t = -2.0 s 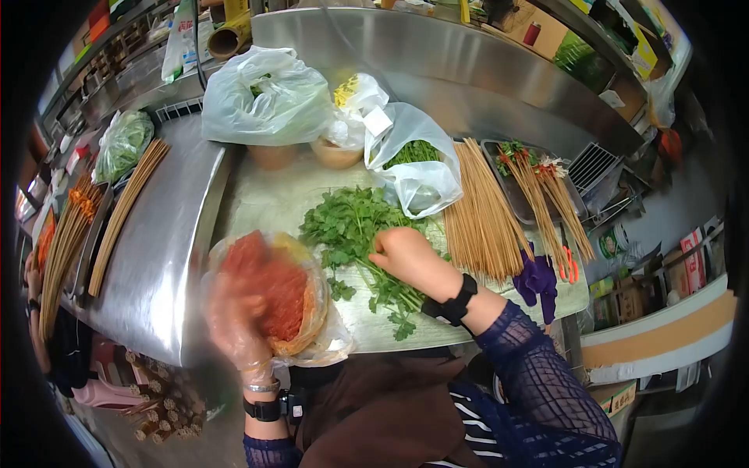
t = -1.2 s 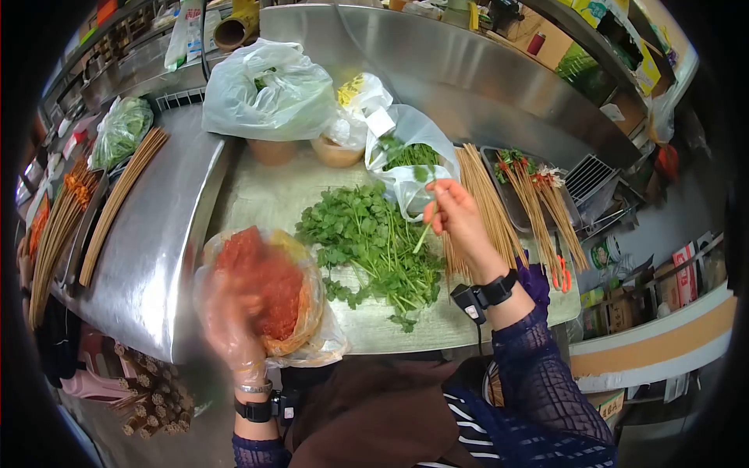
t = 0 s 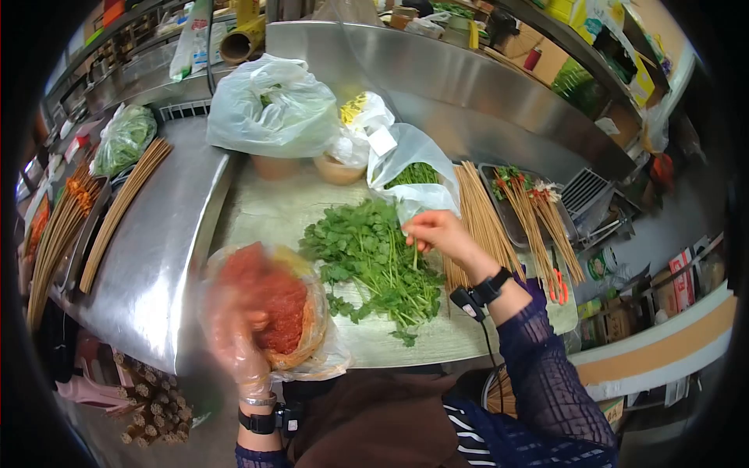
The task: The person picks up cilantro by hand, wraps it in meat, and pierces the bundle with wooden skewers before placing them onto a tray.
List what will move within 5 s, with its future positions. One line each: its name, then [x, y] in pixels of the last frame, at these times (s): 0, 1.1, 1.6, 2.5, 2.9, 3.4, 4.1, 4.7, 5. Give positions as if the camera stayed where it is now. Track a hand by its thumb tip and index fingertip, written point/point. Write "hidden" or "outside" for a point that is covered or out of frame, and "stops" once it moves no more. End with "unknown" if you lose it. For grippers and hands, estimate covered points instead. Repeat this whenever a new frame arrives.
cilantro sprigs: [404, 228] [415, 203] [381, 241] [389, 286] [357, 320] [337, 297] [353, 298] [351, 317] [360, 314]
left hand: [235, 313]/[232, 294] [240, 311]/[238, 293] [241, 311]/[237, 293] [252, 312]/[242, 293] [370, 334]/[361, 310] [338, 318]/[340, 311] [347, 320]/[344, 321] [331, 322]/[327, 313] [336, 320]/[331, 315]
right hand: [408, 227]/[406, 230] [400, 222]/[388, 221] [399, 242]/[387, 237] [390, 272]/[381, 268] [361, 311]/[353, 305] [364, 313]/[353, 300] [359, 311]/[357, 292] [365, 311]/[366, 305] [378, 326]/[366, 306]

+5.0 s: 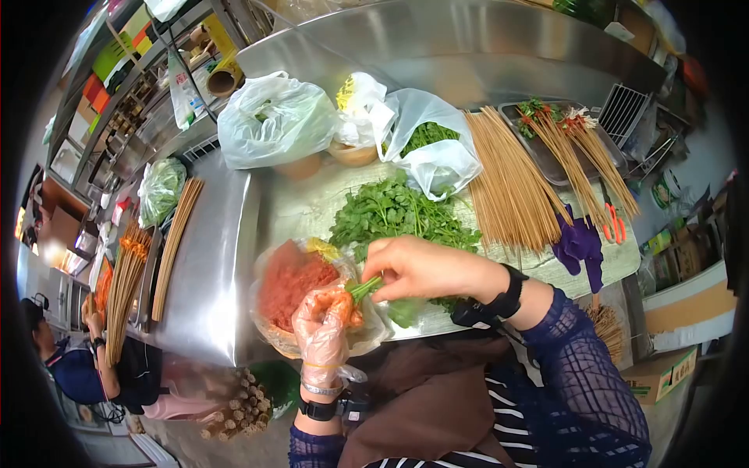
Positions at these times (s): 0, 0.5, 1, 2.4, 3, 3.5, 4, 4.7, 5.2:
cilantro sprigs: [364, 289] [365, 290] [387, 299] [389, 307] [386, 309] [387, 311] [358, 324] [321, 306] [326, 290]
piece of red meat: hidden hidden [268, 294] [260, 295] [268, 311] [261, 291] [285, 304] [328, 312] [324, 299]
left hand: [343, 297]/[340, 293] [354, 303]/[348, 299] [274, 303]/[268, 292] [248, 292]/[256, 286] [265, 300]/[273, 304] [263, 294]/[274, 286] [283, 297]/[293, 295] [324, 311]/[323, 297] [319, 307]/[313, 293]
right hand: [379, 298]/[368, 280] [373, 296]/[366, 289] [402, 303]/[403, 294] [403, 310]/[403, 300] [401, 312]/[400, 303] [401, 313]/[401, 304] [377, 323]/[374, 316] [336, 296]/[334, 289] [507, 181]/[514, 172]

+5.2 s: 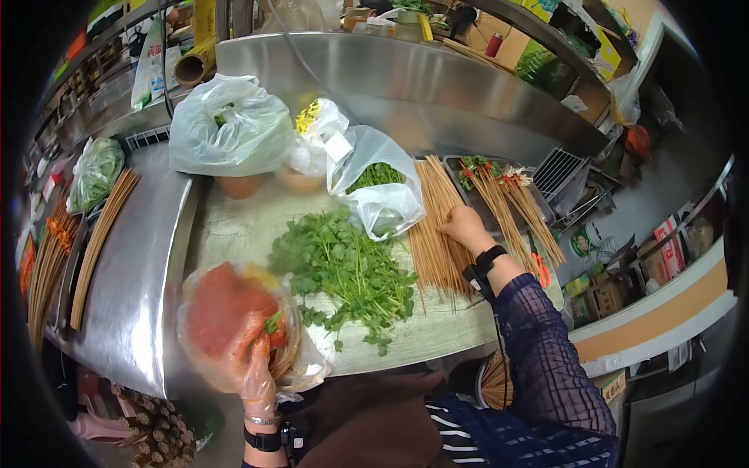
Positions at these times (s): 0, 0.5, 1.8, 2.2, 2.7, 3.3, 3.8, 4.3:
cilantro sprigs: [272, 322] [270, 325] [250, 347] [262, 331] [243, 326] [232, 321] [232, 325] [289, 229]
piece of red meat: [269, 331] [270, 336] [256, 350] [260, 345] [243, 339] [240, 336] [236, 340] [286, 234]
pair of wooden skewers: hidden [444, 211] [354, 273] [366, 264] [367, 283] [352, 354] [374, 403] [418, 268]
left hand: [264, 340]/[257, 324] [261, 341]/[253, 327] [254, 355]/[245, 331] [243, 352]/[249, 334] [227, 351]/[228, 328] [223, 352]/[221, 327] [234, 348]/[228, 334] [187, 336]/[171, 312]
right hand: [445, 229]/[453, 220] [448, 200]/[448, 205] [326, 273]/[312, 292] [327, 272]/[313, 290] [341, 277]/[322, 290] [320, 351]/[305, 349] [282, 370]/[270, 363] [457, 276]/[439, 270]

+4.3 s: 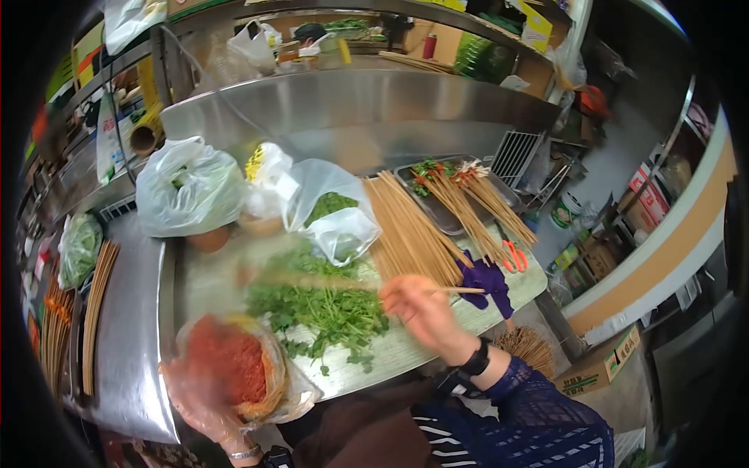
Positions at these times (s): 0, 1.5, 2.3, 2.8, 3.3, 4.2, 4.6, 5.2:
cilantro sprigs: hidden [303, 214] [302, 212] [306, 216] [325, 212] [336, 237] [296, 270] [267, 286]
left hand: [183, 382]/[167, 364] [198, 379]/[191, 367] [198, 379]/[192, 367] [197, 378]/[191, 366] [198, 380]/[193, 367] [198, 380]/[193, 369] [199, 379]/[194, 369] [204, 382]/[197, 369]
right hand: [408, 285]/[390, 283] [317, 236]/[316, 237] [315, 237]/[320, 240] [322, 240]/[324, 240] [335, 239]/[334, 242] [336, 257]/[335, 258] [310, 278]/[310, 276] [298, 280]/[286, 283]

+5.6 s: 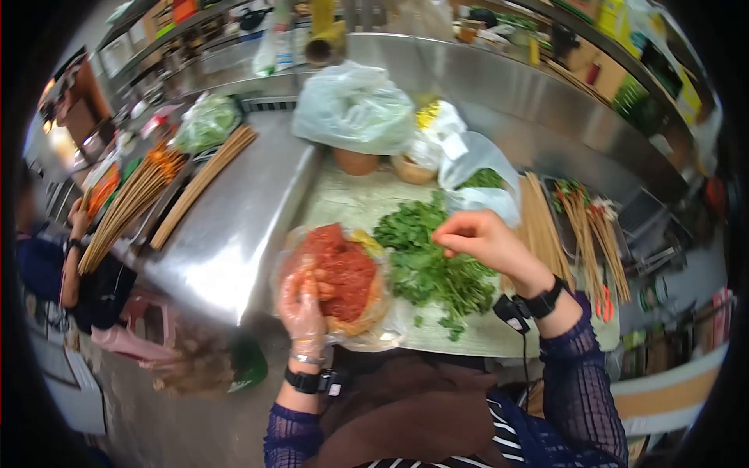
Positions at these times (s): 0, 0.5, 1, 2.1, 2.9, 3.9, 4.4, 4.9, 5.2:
cilantro sprigs: [439, 269] [422, 308] [416, 288] [400, 275] [397, 316] [414, 324] stops
piece of red meat: hidden hidden hidden hidden hidden [304, 268] [296, 264] [314, 266] [322, 269]
left hand: [310, 276]/[310, 263] [421, 305]/[422, 290] [394, 277]/[393, 268] [361, 276]/[359, 265] [394, 324]/[389, 315] [303, 277]/[302, 268] [304, 271]/[304, 260] [311, 265]/[315, 255] [325, 276]/[327, 266]
right hand: [443, 239]/[437, 238] [416, 283]/[414, 279] [425, 280]/[425, 268] [461, 257]/[459, 237] [409, 317]/[409, 309] [424, 329]/[424, 321] stops

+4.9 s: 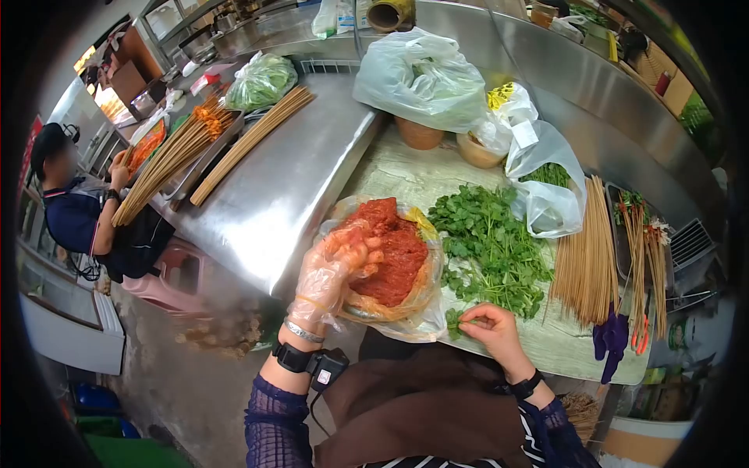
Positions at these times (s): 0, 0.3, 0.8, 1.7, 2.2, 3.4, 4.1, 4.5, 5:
cilantro sprigs: [454, 323] [457, 325] [471, 294] [417, 276] [411, 273] [399, 259] [415, 274] [412, 267] [406, 264]
piece of red meat: [360, 245] [368, 248] [383, 260] [411, 287] [407, 283] [401, 276] [410, 289] [406, 280] [402, 279]
pair of wooden skewers: hidden hidden hidden hidden hidden [512, 292] [527, 256] [544, 252] [544, 255]
left hand: [356, 244]/[363, 233] [371, 257]/[375, 246] [381, 258]/[386, 249] [402, 287]/[402, 274] [397, 282]/[399, 267] [384, 276]/[380, 256] [399, 294]/[401, 272] [402, 289]/[399, 264] [392, 281]/[398, 262]
right hand: [465, 327]/[466, 320] [467, 329]/[469, 322] [486, 304]/[486, 296] [472, 275]/[475, 263] [588, 255]/[593, 257] [462, 307]/[455, 301] [500, 248]/[480, 261] [493, 244]/[473, 258] [478, 250]/[461, 260]

